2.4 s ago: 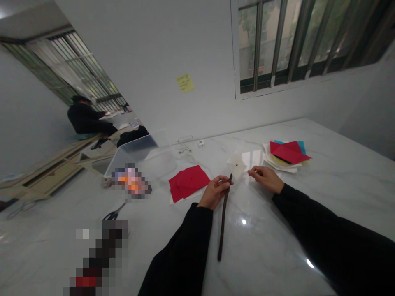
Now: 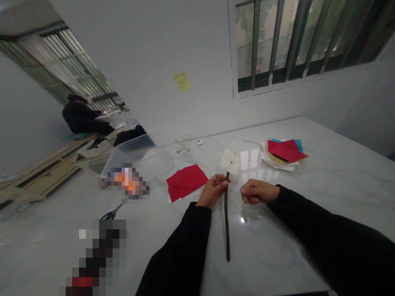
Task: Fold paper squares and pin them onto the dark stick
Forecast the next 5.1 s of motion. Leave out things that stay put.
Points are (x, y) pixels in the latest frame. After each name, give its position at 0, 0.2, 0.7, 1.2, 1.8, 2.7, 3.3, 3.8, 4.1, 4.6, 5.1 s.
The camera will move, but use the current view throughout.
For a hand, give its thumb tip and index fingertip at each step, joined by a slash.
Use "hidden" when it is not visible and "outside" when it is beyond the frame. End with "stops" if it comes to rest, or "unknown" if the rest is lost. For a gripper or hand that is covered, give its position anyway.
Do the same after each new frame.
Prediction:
dark stick: (226, 216) (226, 216) (226, 217) (227, 214) (226, 216) (243, 214) (244, 235) (239, 238) (230, 236) (223, 235) (225, 227)
white folded paper square: (231, 162) (232, 161) (232, 163) (229, 161) (231, 162) (225, 159) (227, 176) (232, 180) (233, 181) (233, 179) (238, 175)
small metal pin: (231, 162) (232, 162) (232, 162) (229, 160) (231, 161) (225, 159) (228, 175) (232, 179) (233, 180) (234, 178) (238, 174)
left hand: (229, 183)/(225, 179) (229, 183)/(225, 180) (230, 183)/(225, 180) (228, 181)/(224, 179) (229, 182)/(225, 179) (231, 181)/(227, 176) (228, 179)/(228, 173) (233, 180)/(234, 176) (235, 180)/(237, 177) (233, 178)/(234, 175) (220, 173)/(219, 171)
right hand: (240, 188)/(242, 197) (242, 174)/(244, 182) (250, 165)/(249, 162) (257, 187)/(260, 208) (254, 159)/(247, 163) (235, 194)/(235, 199) (234, 211)/(238, 215) (236, 179)/(233, 178) (236, 180)/(234, 177) (237, 178)/(235, 176) (241, 173)/(242, 170)

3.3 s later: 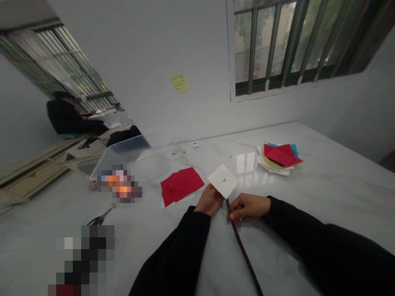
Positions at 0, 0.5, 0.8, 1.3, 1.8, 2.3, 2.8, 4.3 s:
dark stick: (239, 243) (234, 246) (225, 244) (218, 243) (219, 234) stops
white folded paper square: (223, 180) (228, 185) (229, 186) (229, 184) (234, 180) (232, 186) (232, 187) (214, 175)
small metal pin: (224, 179) (228, 183) (229, 184) (230, 182) (235, 178) (231, 185) (231, 186) hidden
left hand: (224, 183)/(225, 177) (229, 184)/(231, 180) (231, 185)/(233, 181) (229, 183)/(230, 179) (216, 177)/(215, 175) (227, 184)/(228, 180) (229, 185)/(228, 180) (211, 178)/(210, 175)
right hand: (230, 218)/(234, 222) (232, 183)/(230, 182) (232, 184)/(230, 182) (233, 183)/(231, 180) (238, 178)/(239, 175) (234, 185)/(235, 182) (234, 186)/(234, 176) (238, 185)/(234, 180)

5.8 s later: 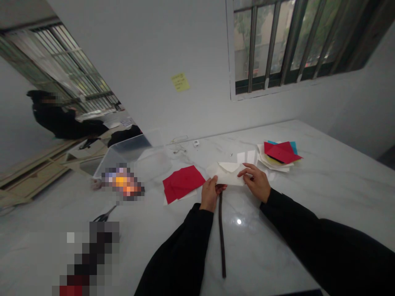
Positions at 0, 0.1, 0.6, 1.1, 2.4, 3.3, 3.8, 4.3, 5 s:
white folded paper square: (226, 173) (228, 174) (230, 177) (230, 175) (180, 183) stops
left hand: (219, 175)/(220, 178) (221, 177)/(221, 176) (221, 181)/(215, 176) (218, 179)/(217, 171) (147, 188)/(121, 190) (147, 189)/(121, 190) (153, 189)/(129, 193) (147, 190)/(122, 194) (145, 190)/(120, 194)
right hand: (246, 176)/(239, 175) (247, 178)/(236, 172) (248, 177)/(240, 165) (246, 179)/(238, 167) (242, 180)/(237, 178) stops

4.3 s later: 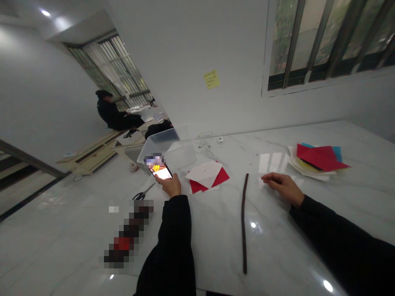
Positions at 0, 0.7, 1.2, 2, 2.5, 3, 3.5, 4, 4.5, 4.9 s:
red paper square: (320, 158) (320, 158) (320, 158) (316, 157) (284, 154) (254, 167) (255, 171) (258, 174) (254, 172) (258, 178)
left hand: (175, 175)/(157, 175) (174, 175)/(155, 175) (192, 170)/(185, 163) (243, 174)/(248, 174) (250, 172)/(252, 169) (247, 169)/(248, 167) (247, 175)/(240, 166) (248, 171)/(247, 171) (247, 174)/(240, 165) (253, 177)/(248, 170)
right hand: (266, 181)/(262, 180) (266, 181)/(261, 179) (273, 175)/(267, 174) (305, 163)/(303, 167) (284, 165)/(279, 158) (256, 185)/(248, 180) (266, 174)/(268, 170) (266, 175)/(270, 177) (267, 172)/(264, 177) (263, 178)/(260, 180)

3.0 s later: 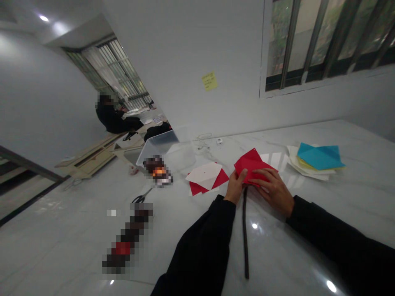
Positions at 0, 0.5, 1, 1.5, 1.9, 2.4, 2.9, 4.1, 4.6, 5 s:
red paper square: (254, 168) (254, 172) (257, 174) (254, 173) (257, 179) (257, 180) (258, 178) (259, 181) stops
left hand: (246, 170)/(247, 167) (247, 176)/(240, 167) (247, 172)/(247, 172) (247, 174)/(240, 166) (253, 178)/(247, 171) (255, 179)/(251, 174) (253, 176)/(250, 174) (255, 180)/(251, 178) (257, 182)/(252, 178) (258, 183)/(253, 179)
right hand: (255, 186)/(248, 181) (266, 174)/(268, 171) (265, 175)/(269, 178) (267, 172)/(263, 178) (262, 179)/(259, 181) (262, 180)/(258, 181) (262, 178)/(258, 179) (261, 181)/(259, 181) (261, 181)/(258, 182) (261, 181)/(259, 185)

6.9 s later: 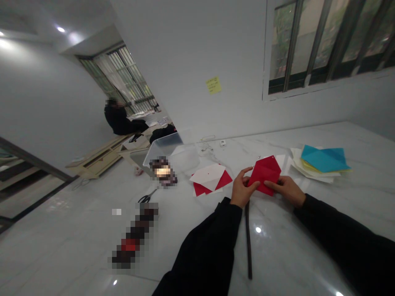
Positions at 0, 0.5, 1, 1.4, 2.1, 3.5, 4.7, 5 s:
red paper square: (265, 175) (271, 175) (267, 176) (260, 179) (261, 181) stops
left hand: (262, 183)/(254, 168) (262, 182)/(255, 173) (262, 182)/(261, 182) (258, 182)/(258, 179) (261, 182)/(260, 179) stops
right hand: (265, 182)/(265, 186) (266, 181)/(269, 179) (268, 180)/(268, 180) (271, 174)/(266, 179) (265, 181)/(262, 183) (266, 181)/(262, 179) stops

